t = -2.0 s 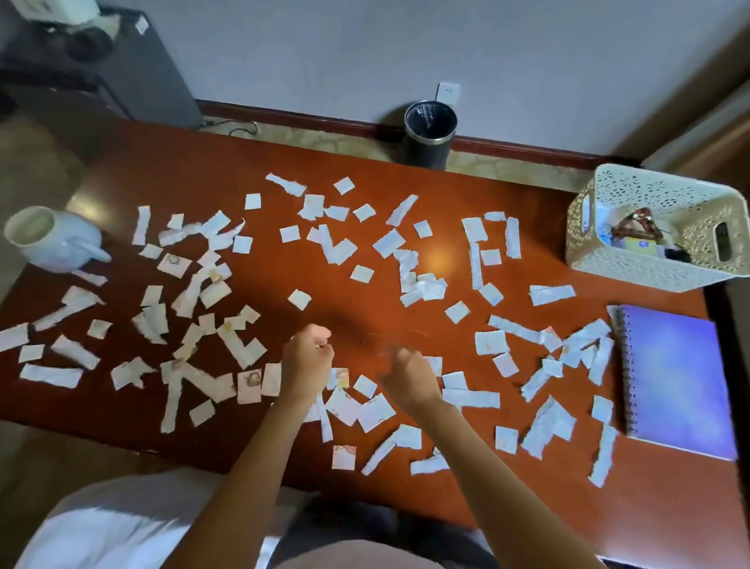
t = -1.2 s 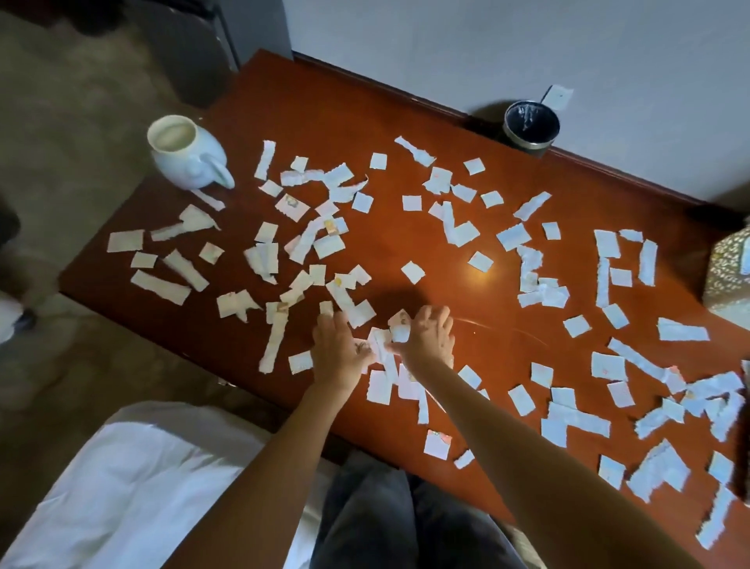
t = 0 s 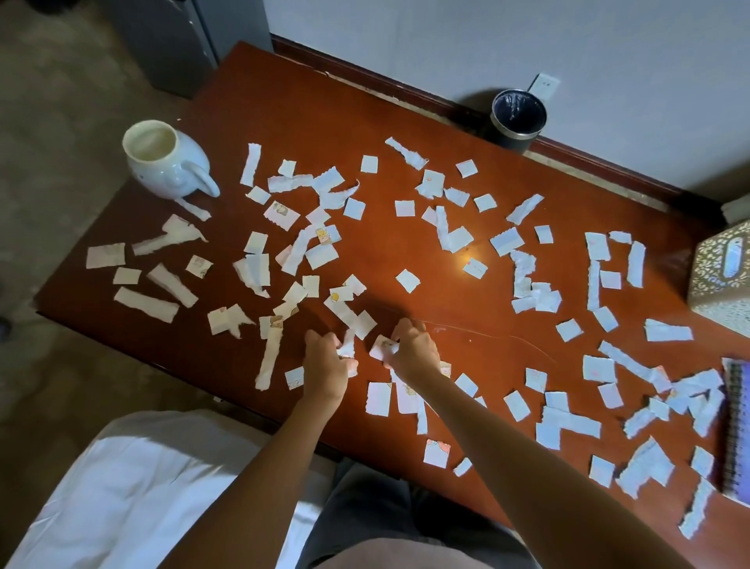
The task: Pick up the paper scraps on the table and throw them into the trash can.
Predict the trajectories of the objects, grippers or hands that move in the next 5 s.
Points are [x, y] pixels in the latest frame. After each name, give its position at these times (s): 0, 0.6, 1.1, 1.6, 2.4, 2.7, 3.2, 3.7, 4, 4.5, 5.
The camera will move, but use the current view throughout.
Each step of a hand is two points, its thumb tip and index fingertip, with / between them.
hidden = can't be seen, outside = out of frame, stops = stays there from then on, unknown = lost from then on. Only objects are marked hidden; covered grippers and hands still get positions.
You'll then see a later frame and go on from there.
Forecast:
bunch of white paper scraps: [347, 350] [431, 294] [735, 378] outside outside hidden hidden hidden hidden hidden hidden
bunch of square paper scraps: [383, 348] [487, 319] outside outside outside hidden hidden hidden hidden hidden hidden
bunch of paper strips with red print: [523, 466] [523, 466] [523, 466] [523, 466] [523, 466] [523, 466] [523, 466] [523, 466] [497, 451] [547, 457] [542, 440]
bunch of wide white paper strips: [645, 466] [645, 466] [645, 466] [645, 466] hidden hidden hidden hidden [644, 466] [622, 444] [605, 415]
left hand: [356, 353]/[338, 342] [426, 288]/[414, 279] [703, 365]/[692, 375] outside outside/[640, 566] outside/[620, 559] outside [715, 544]/[715, 528] [567, 459]/[548, 421] [587, 431]/[579, 387] [563, 451]/[550, 402]
right hand: [383, 339]/[393, 328] [489, 315]/[493, 304] outside outside outside outside outside outside [639, 481]/[674, 482] [639, 453]/[660, 432] [600, 431]/[615, 422]

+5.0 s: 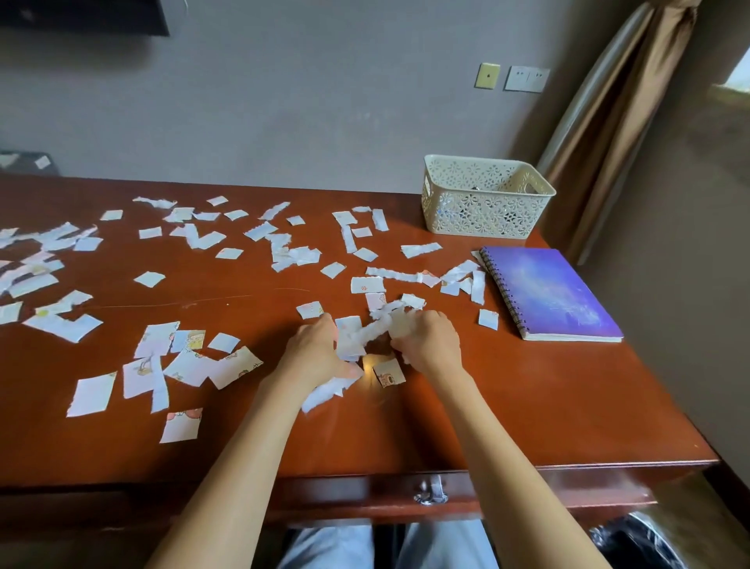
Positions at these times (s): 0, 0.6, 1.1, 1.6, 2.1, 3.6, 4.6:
bunch of paper strips with red print: [339, 370] [342, 308] [519, 275] outside [711, 532] hidden hidden
bunch of wide white paper strips: [396, 323] [431, 288] [581, 283] outside [738, 556] hidden hidden
bunch of long paper strips: [420, 308] [420, 308] [420, 308] [420, 308] [420, 308] [420, 308] [431, 326]
left hand: [359, 365]/[333, 328] [341, 292]/[334, 300] [514, 262]/[514, 272] outside [698, 523]/[704, 521] outside [352, 330]/[309, 290]
right hand: [393, 335]/[409, 326] [446, 301]/[435, 307] [582, 303]/[575, 314] outside outside/[724, 562] outside [417, 312]/[429, 314]

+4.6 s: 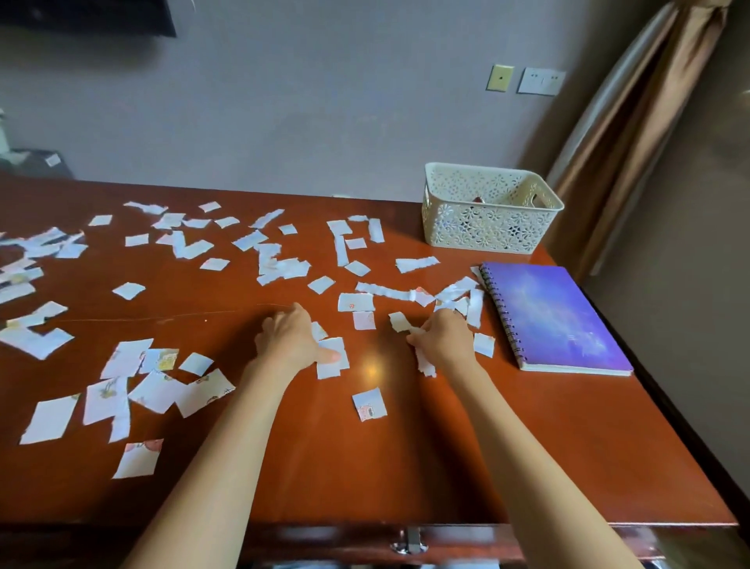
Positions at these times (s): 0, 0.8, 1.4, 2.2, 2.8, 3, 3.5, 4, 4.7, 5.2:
bunch of printed paper squares: [330, 355] [360, 315] [358, 316] [359, 327] [400, 273] [513, 268] outside outside hidden hidden
bunch of long paper strips: [422, 350] [406, 334] [415, 316] [406, 329] [458, 294] [578, 293] outside outside outside hidden
left hand: [336, 352]/[293, 307] [368, 317]/[353, 280] [363, 317]/[353, 287] [369, 331]/[347, 311] [408, 271]/[397, 258] [514, 273]/[515, 260] outside outside outside outside
right hand: [408, 333]/[420, 336] [386, 326]/[399, 324] [392, 307]/[402, 299] [391, 334]/[404, 316] [440, 286]/[450, 298] [557, 287]/[560, 305] outside outside outside outside

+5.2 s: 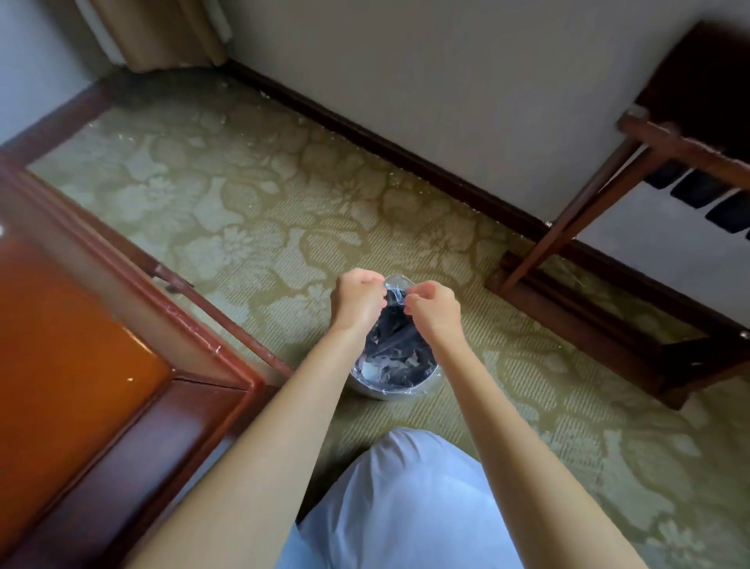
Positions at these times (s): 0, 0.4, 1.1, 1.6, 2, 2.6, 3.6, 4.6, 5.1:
bunch of small paper squares: outside outside outside outside outside outside outside [283, 206] [388, 328]
bunch of mixed paper strips and squares: outside outside outside outside outside outside outside [375, 204] [428, 338]
left hand: [373, 284]/[384, 282] outside outside outside outside outside outside [264, 208]/[265, 218] [374, 332]/[388, 328]
right hand: [414, 301]/[397, 301] [105, 184]/[56, 175] outside outside outside outside outside [343, 205]/[357, 217] [421, 343]/[427, 343]

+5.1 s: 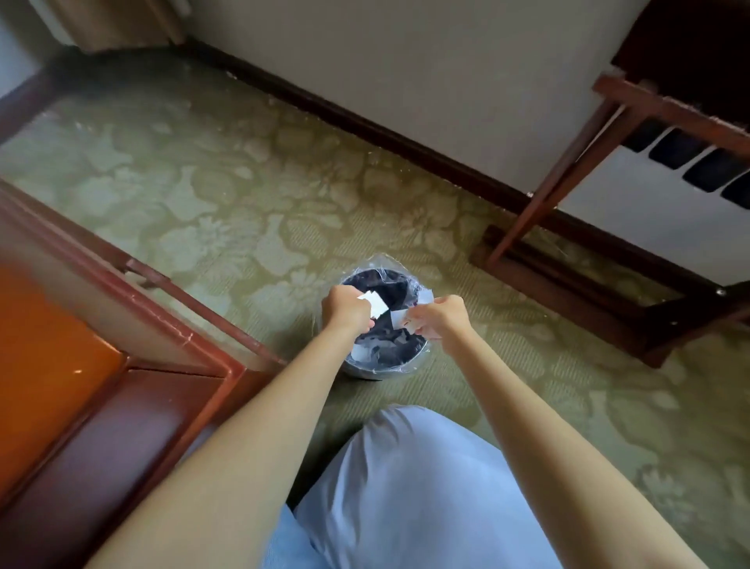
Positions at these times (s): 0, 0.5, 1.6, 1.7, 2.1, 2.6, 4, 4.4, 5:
bunch of small paper squares: [373, 304] [363, 329] hidden hidden hidden hidden hidden hidden hidden
bunch of mixed paper strips and squares: [415, 312] [394, 329] hidden hidden hidden hidden hidden hidden hidden
left hand: [358, 309]/[373, 304] [352, 328]/[360, 324] outside unknown
right hand: [407, 318]/[414, 317] [391, 328]/[387, 329] [104, 150]/[64, 148] outside unknown

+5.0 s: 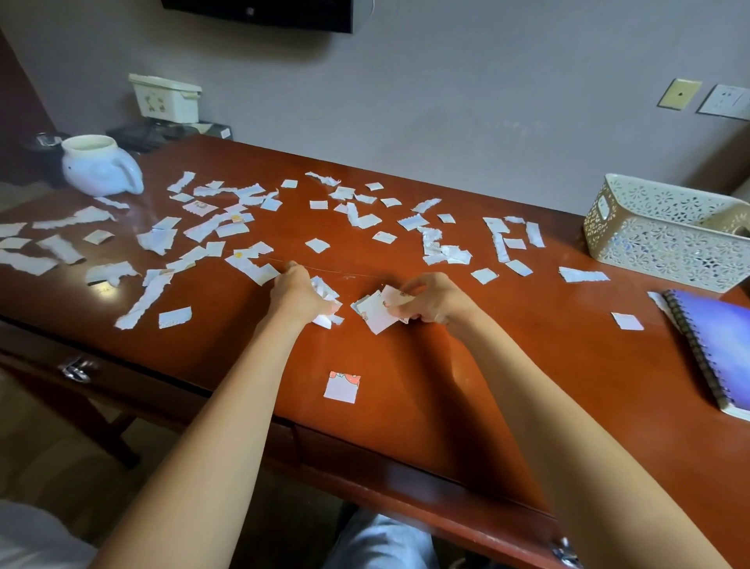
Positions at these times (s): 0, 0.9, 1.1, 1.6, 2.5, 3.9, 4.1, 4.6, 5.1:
bunch of crumpled printed paper scraps: [326, 302] [350, 282] [421, 271] outside outside hidden hidden hidden hidden
bunch of large pinkish paper squares: [382, 309] [403, 294] [484, 287] outside outside hidden hidden hidden hidden
left hand: [336, 301]/[295, 266] [354, 283]/[333, 263] [420, 270]/[398, 247] outside outside outside outside [389, 342]/[391, 328] [339, 377]/[333, 357]
right hand: [390, 308]/[399, 293] [400, 294]/[414, 287] [474, 294]/[480, 283] outside outside outside outside [444, 351]/[431, 347] [418, 342]/[404, 341]

